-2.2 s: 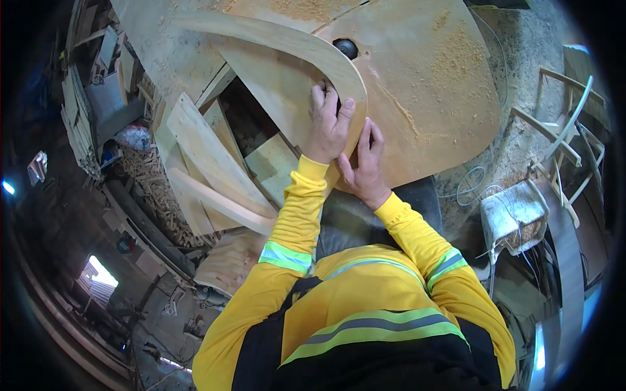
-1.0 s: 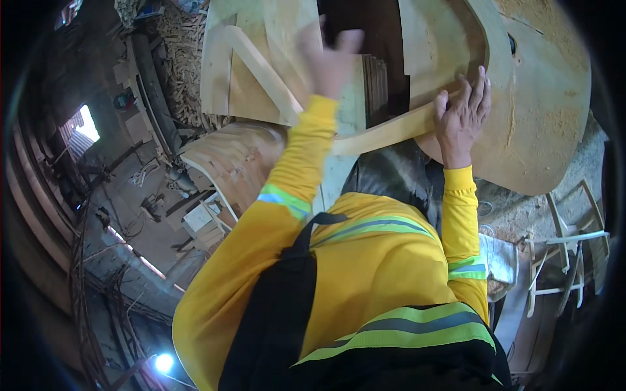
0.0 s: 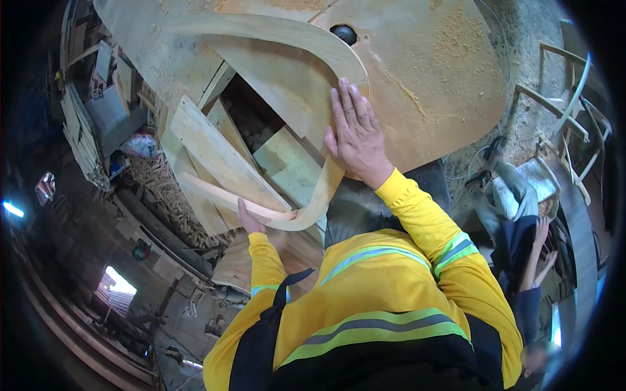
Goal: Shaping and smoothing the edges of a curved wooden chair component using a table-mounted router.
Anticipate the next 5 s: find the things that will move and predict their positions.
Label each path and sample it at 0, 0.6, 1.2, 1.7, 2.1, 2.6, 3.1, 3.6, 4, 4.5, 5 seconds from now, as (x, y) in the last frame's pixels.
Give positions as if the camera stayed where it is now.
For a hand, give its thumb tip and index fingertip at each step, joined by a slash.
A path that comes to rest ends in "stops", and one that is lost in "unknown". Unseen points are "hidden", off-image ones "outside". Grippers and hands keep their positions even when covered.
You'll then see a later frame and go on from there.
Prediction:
U-shaped curved wooden chair frame: (338, 154) (337, 159) (335, 159) (336, 160) (337, 159) (337, 158) (338, 157) (342, 152) (333, 151) (337, 143) (353, 121)
left hand: (242, 201)/(242, 199) (250, 200)/(254, 198) (251, 200)/(254, 198) (250, 201)/(254, 197) (251, 201)/(254, 198) (252, 201)/(255, 198) (252, 201)/(256, 198) (254, 198)/(256, 197) (253, 205)/(253, 206) (263, 214)/(265, 212) (308, 207)/(308, 203)
right hand: (331, 131)/(335, 92) (332, 129)/(335, 91) (332, 129)/(333, 90) (331, 127)/(332, 89) (331, 127)/(331, 89) (331, 124)/(332, 88) (331, 124)/(331, 87) (332, 123)/(331, 88) (318, 139)/(315, 122) (322, 146)/(356, 100) (343, 177)/(366, 132)

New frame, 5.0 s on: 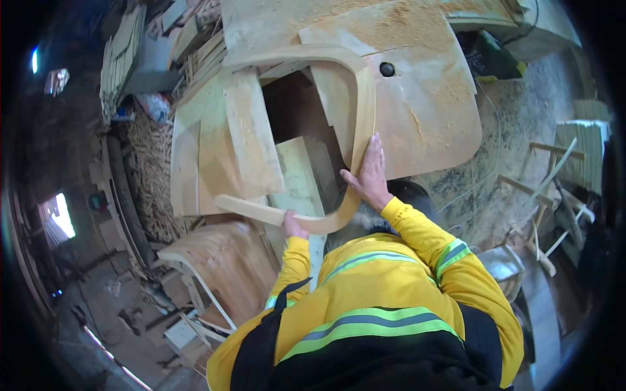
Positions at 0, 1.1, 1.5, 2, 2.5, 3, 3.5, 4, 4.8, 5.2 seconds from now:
U-shaped curved wooden chair frame: (363, 142) (358, 147) (349, 145) (352, 147) (362, 144) (367, 144) (375, 140) (380, 140) stops
left hand: (292, 211)/(291, 211) (259, 213)/(259, 213) (254, 217)/(254, 218) (252, 221)/(254, 221) (249, 218)/(251, 218) (253, 215)/(255, 217) stops
right hand: (344, 174)/(376, 139) (360, 165)/(372, 146) (354, 152)/(356, 130) (350, 152)/(345, 145) (351, 152)/(347, 146) (353, 153)/(350, 148) (359, 155)/(354, 147) stops

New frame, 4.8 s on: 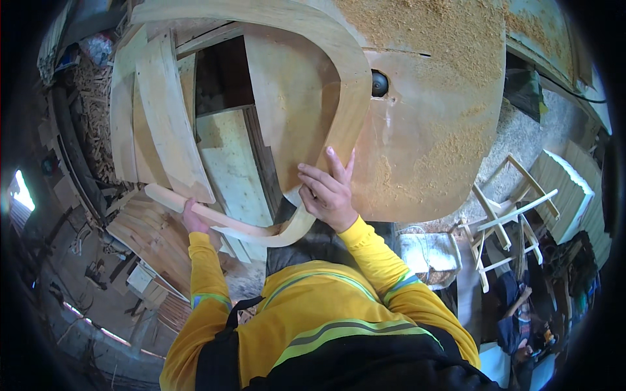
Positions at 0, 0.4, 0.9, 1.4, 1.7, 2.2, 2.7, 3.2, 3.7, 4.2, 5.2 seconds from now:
U-shaped curved wooden chair frame: (342, 139) (342, 138) (342, 138) (337, 136) (338, 136) (340, 135) (342, 136) (343, 135) (341, 133) (341, 126) (339, 101)
left hand: (191, 199)/(192, 198) (191, 199)/(191, 198) (190, 197)/(191, 197) (188, 198)/(189, 196) (188, 198)/(189, 197) (188, 199)/(187, 197) (187, 199)/(188, 198) (186, 198)/(187, 198) (188, 198)/(189, 198) (194, 193)/(196, 192) (198, 182)/(200, 181)
right hand: (307, 186)/(302, 178) (307, 185)/(302, 178) (308, 185)/(304, 180) (306, 185)/(300, 178) (305, 185)/(301, 177) (308, 184)/(300, 177) (308, 185)/(301, 177) (309, 184)/(301, 176) (312, 181)/(300, 169) (314, 174)/(302, 159) (315, 140)/(300, 127)

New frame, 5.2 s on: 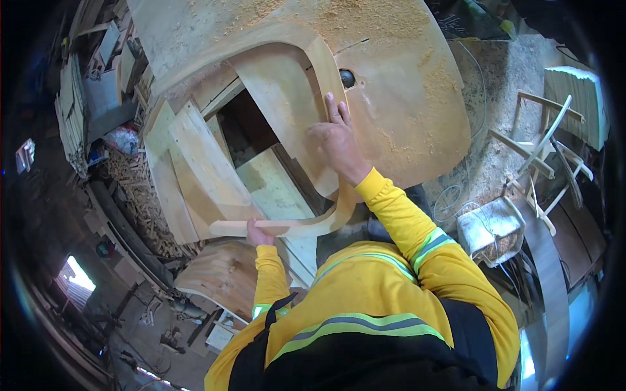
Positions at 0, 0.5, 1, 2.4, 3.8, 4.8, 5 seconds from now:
U-shaped curved wooden chair frame: (338, 109) (335, 102) (332, 93) (342, 89) (332, 86) (331, 76) (329, 72)
left hand: (252, 218)/(254, 217) (252, 213)/(255, 213) (249, 206)/(252, 205) (356, 128)/(339, 105) (338, 102)/(313, 79) (335, 91)/(309, 71) (333, 88)/(307, 67)
right hand: (326, 142)/(311, 135) (321, 131)/(312, 127) (319, 120)/(307, 115) (319, 89)/(314, 85) (325, 191)/(326, 174) (314, 203)/(307, 191) (299, 202)/(290, 189)

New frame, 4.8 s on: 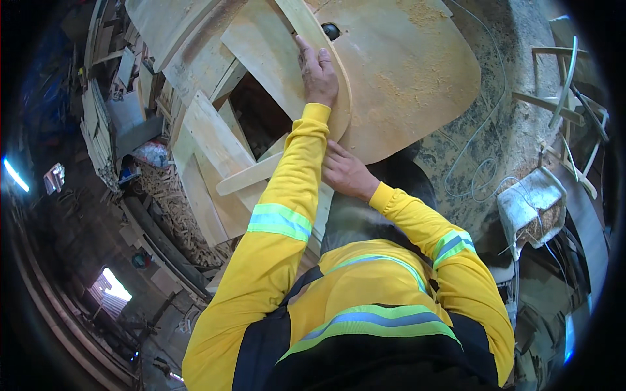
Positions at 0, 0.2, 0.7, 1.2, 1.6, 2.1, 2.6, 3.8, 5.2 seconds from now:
U-shaped curved wooden chair frame: (317, 37) (314, 34) (312, 30) (308, 27) (306, 24) (305, 21) (302, 17) (298, 16) (294, 13)
left hand: (323, 50)/(297, 39) (321, 47)/(294, 36) (319, 40)/(291, 30) (315, 35)/(288, 26) (313, 32)/(287, 23) (310, 30)/(284, 22) (310, 26)/(283, 19) (305, 20)/(277, 15) (298, 14)/(271, 13)
right hand: (326, 173)/(317, 161) (311, 174)/(300, 161) (290, 164)/(285, 149) (287, 161)/(284, 140) (287, 158)/(285, 132) (288, 152)/(281, 136) (291, 148)/(280, 132) (291, 143)/(283, 129) (286, 138)/(277, 122)

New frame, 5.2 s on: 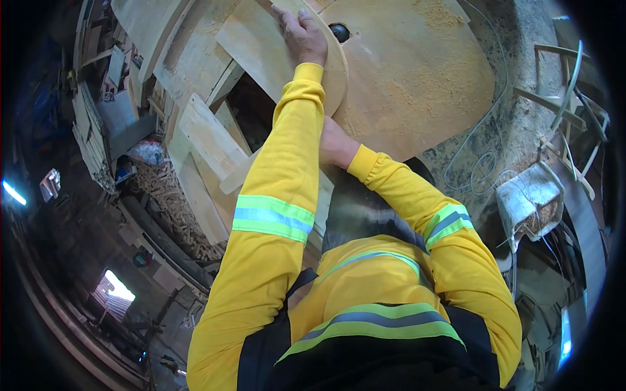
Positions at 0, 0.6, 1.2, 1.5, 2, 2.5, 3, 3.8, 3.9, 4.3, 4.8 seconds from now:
U-shaped curved wooden chair frame: (299, 10) (296, 7) (295, 5) (294, 5) (309, 17) (319, 30) (326, 39) stops

